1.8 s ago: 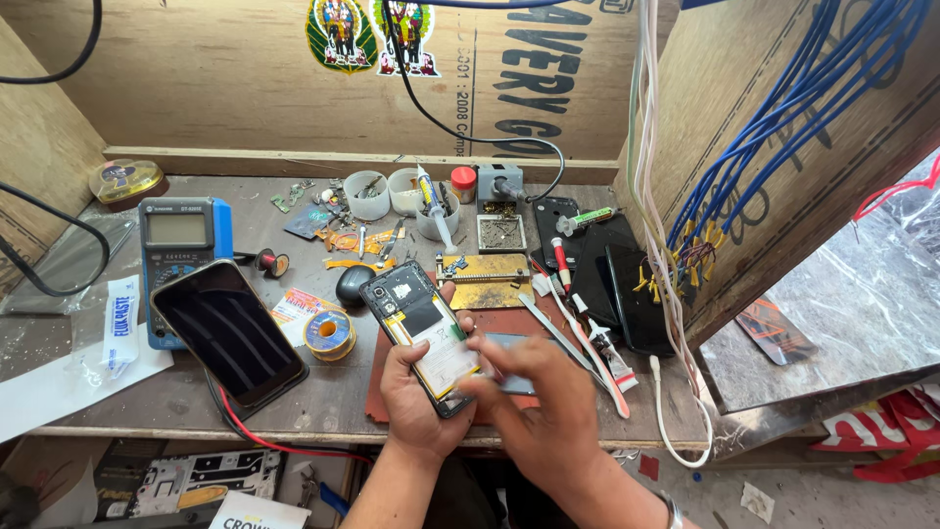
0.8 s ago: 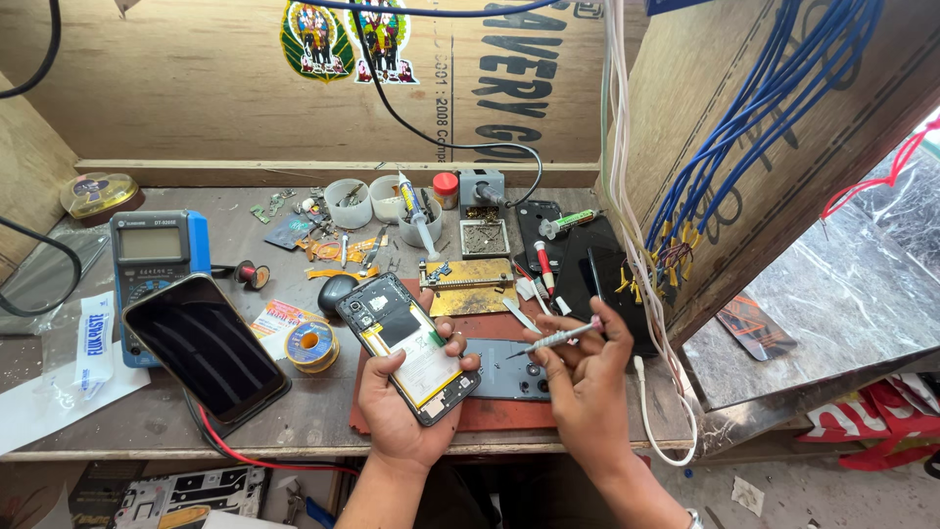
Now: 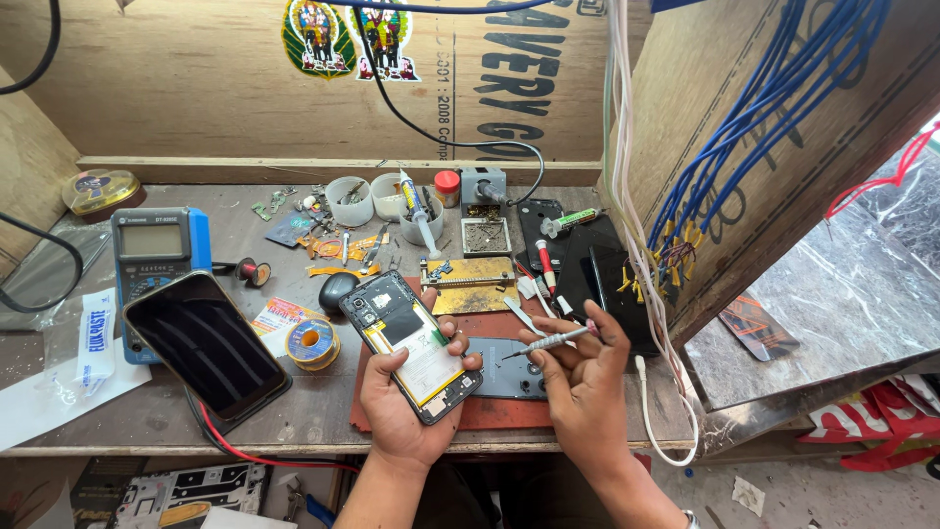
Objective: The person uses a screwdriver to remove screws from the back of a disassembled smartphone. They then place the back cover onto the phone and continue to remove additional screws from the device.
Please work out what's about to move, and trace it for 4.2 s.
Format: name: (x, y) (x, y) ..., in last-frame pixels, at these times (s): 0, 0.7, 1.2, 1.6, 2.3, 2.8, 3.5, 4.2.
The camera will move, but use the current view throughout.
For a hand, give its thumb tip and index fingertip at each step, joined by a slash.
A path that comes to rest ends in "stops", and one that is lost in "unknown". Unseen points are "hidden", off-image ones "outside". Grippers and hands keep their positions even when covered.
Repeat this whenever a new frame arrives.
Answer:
silver precision screwdriver with pink cap: (551, 341) (492, 400) (491, 402) (488, 401) (478, 403) (476, 402) (459, 406) (461, 392)
right hand: (542, 355)/(584, 304) (486, 419)/(534, 362) (485, 420)/(530, 363) (483, 421)/(526, 366) (477, 426)/(502, 371) (475, 426)/(502, 367) (458, 401)/(475, 374) (452, 421)/(472, 359)

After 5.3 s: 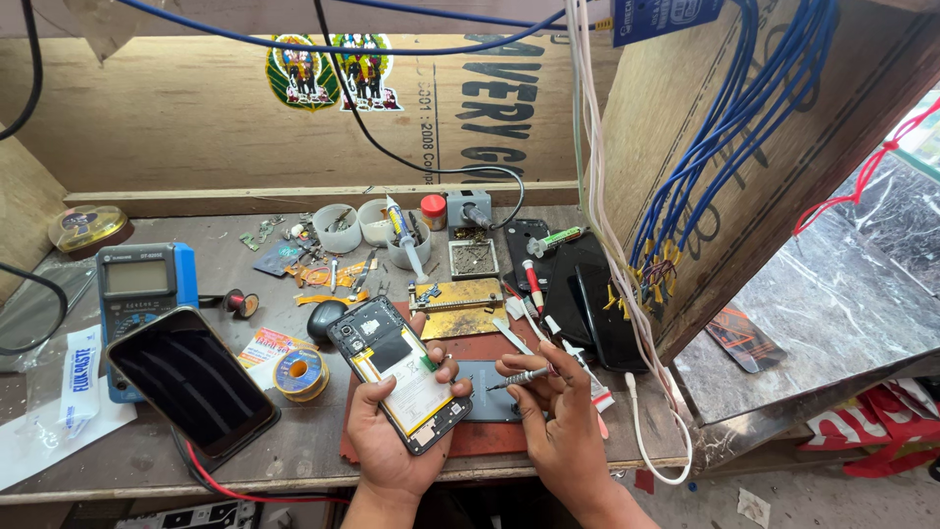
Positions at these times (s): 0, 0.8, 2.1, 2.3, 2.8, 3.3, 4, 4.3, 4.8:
opened smartphone with exposed battery: (399, 375) (413, 373) (444, 381) (443, 382) (442, 383) (443, 385) (424, 383) (407, 379) (410, 379)
silver precision screwdriver with pink cap: (521, 378) (563, 355) (483, 328) (480, 328) (448, 312) (447, 308) (515, 296) (528, 350) (516, 364)
left hand: (385, 382)/(421, 317) (401, 377)/(435, 315) (431, 389)/(477, 353) (431, 388)/(476, 353) (429, 386)/(477, 360) (431, 388)/(480, 363) (410, 391)/(458, 336) (386, 387)/(435, 319) (393, 385)/(438, 322)
right hand: (515, 395)/(541, 348) (556, 368)/(618, 323) (472, 343)/(520, 292) (470, 346)/(513, 294) (454, 316)/(455, 274) (452, 311)/(454, 276) (499, 310)/(546, 244) (524, 359)/(555, 303) (511, 380)/(535, 326)

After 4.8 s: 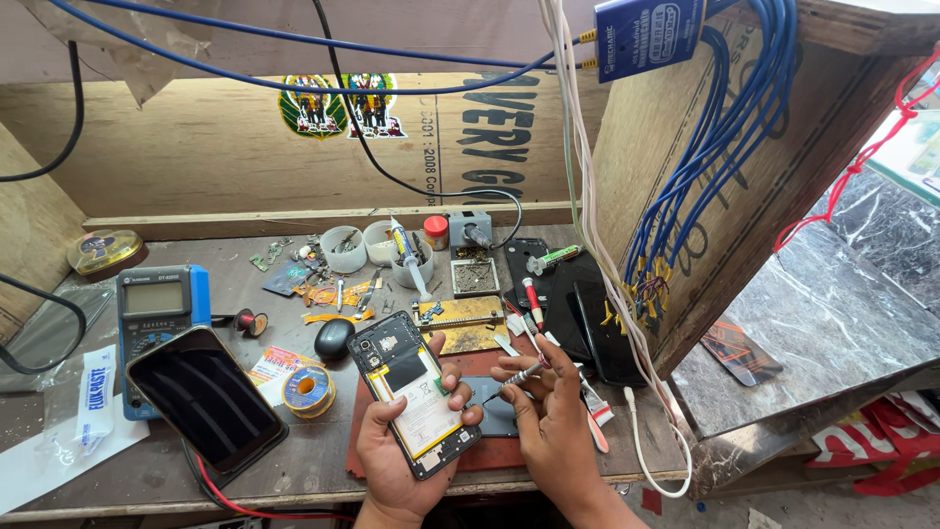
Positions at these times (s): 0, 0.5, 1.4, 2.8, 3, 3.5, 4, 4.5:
opened smartphone with exposed battery: (414, 394) (419, 394) (444, 397) (444, 400) (446, 399) (406, 395) stops
silver precision screwdriver with pink cap: (517, 379) (541, 362) (475, 313) (444, 299) (444, 300) (515, 305) (501, 362) (501, 362)
left hand: (397, 399)/(441, 337) (403, 398)/(445, 341) (431, 404)/(473, 374) (431, 402)/(476, 360) (435, 403)/(478, 369) (387, 405)/(434, 336) (390, 404)/(438, 338) (394, 401)/(440, 338)
right hand: (512, 394)/(535, 341) (533, 373)/(571, 322) (467, 326)/(512, 278) (441, 276)/(445, 247) (448, 283)/(446, 253) (508, 316)/(559, 252) (494, 377)/(515, 319) (497, 374)/(518, 317)

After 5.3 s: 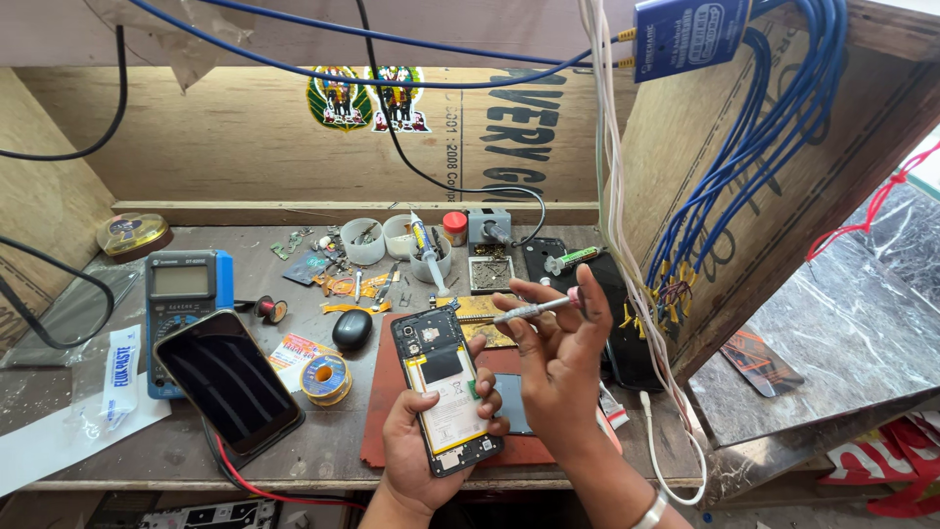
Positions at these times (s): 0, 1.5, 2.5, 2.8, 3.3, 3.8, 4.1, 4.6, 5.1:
opened smartphone with exposed battery: (446, 391) (448, 391) (448, 391) (451, 392) (452, 392) (450, 392) (401, 390) (404, 401) (418, 412)
silver precision screwdriver with pink cap: (526, 312) (499, 324) (481, 324) (484, 315) (489, 312) (498, 298) (544, 325) (516, 364) (530, 362)
left hand: (430, 395)/(483, 339) (435, 393)/(483, 354) (435, 393)/(483, 354) (438, 394)/(491, 344) (439, 396)/(492, 343) (440, 400)/(494, 344) (386, 400)/(440, 340) (389, 407)/(450, 357) (402, 416)/(471, 374)
right hand: (518, 325)/(575, 272) (489, 343)/(529, 292) (484, 337)/(498, 294) (489, 306)/(507, 283) (497, 295)/(509, 274) (489, 313)/(517, 260) (527, 348)/(584, 290) (512, 384)/(539, 331) (520, 381)/(558, 327)

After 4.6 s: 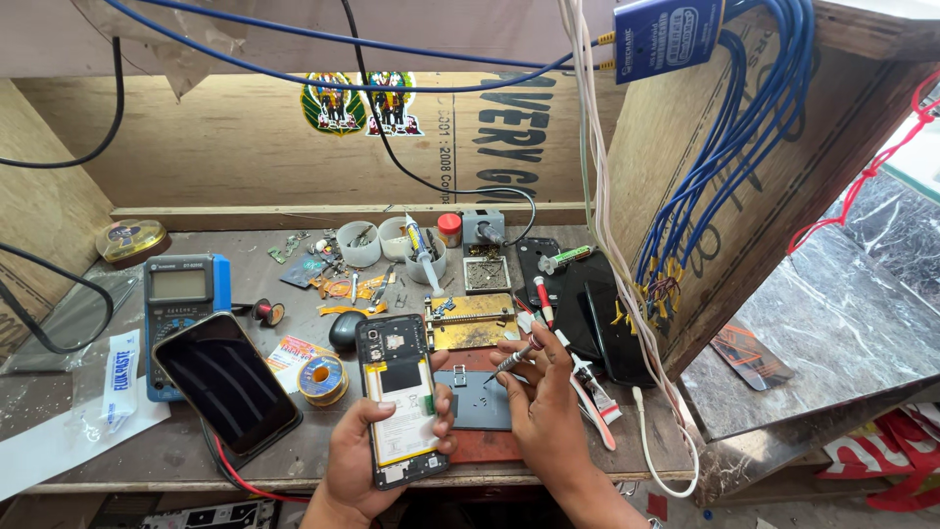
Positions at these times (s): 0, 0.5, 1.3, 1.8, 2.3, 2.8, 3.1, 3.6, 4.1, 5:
opened smartphone with exposed battery: (401, 400) (415, 410) stops
silver precision screwdriver with pink cap: (511, 361) (525, 360) (532, 343) (486, 366) (510, 341) (486, 321) (480, 327) (488, 324) (478, 343) (486, 301)
left hand: (386, 405)/(446, 356) (399, 414)/(467, 372) (402, 414)/(470, 377) stops
right hand: (508, 381)/(533, 328) (516, 379)/(552, 324) (520, 365)/(538, 297) (493, 389)/(463, 340) (497, 370)/(506, 303) (462, 339)/(487, 303) (462, 342)/(483, 308) (464, 341)/(482, 310) (463, 351)/(464, 315) (484, 310)/(514, 249)

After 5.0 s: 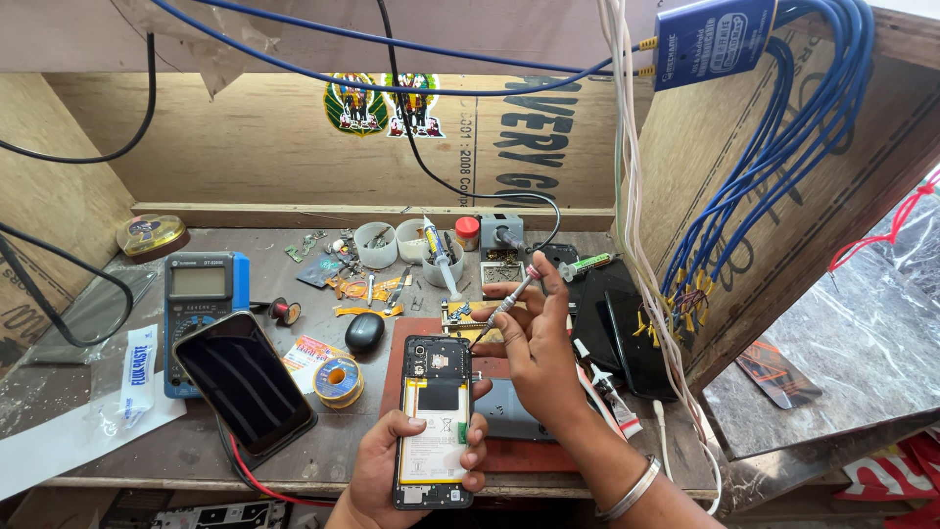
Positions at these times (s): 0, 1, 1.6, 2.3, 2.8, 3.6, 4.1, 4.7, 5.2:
opened smartphone with exposed battery: (433, 422) (435, 424) (435, 425) (419, 419) (437, 423) (453, 430) stops
silver precision screwdriver with pink cap: (504, 307) (488, 325) (491, 323) (491, 388) (536, 349) (470, 368) (482, 320) (484, 339) (481, 342)
left hand: (415, 422)/(485, 387) (419, 426)/(489, 393) (419, 427)/(490, 392) (393, 420)/(465, 371) (420, 427)/(489, 389) (440, 423)/(490, 419) (434, 423)/(506, 404) (431, 423)/(484, 413) (431, 420)/(487, 419)
right hand: (501, 317)/(534, 256) (487, 314)/(498, 292) (482, 324)/(505, 285) (497, 416)/(471, 363) (501, 368)/(526, 327) (452, 379)/(460, 345) (481, 341)/(465, 316) (477, 344)/(506, 297) (473, 350)/(498, 307)

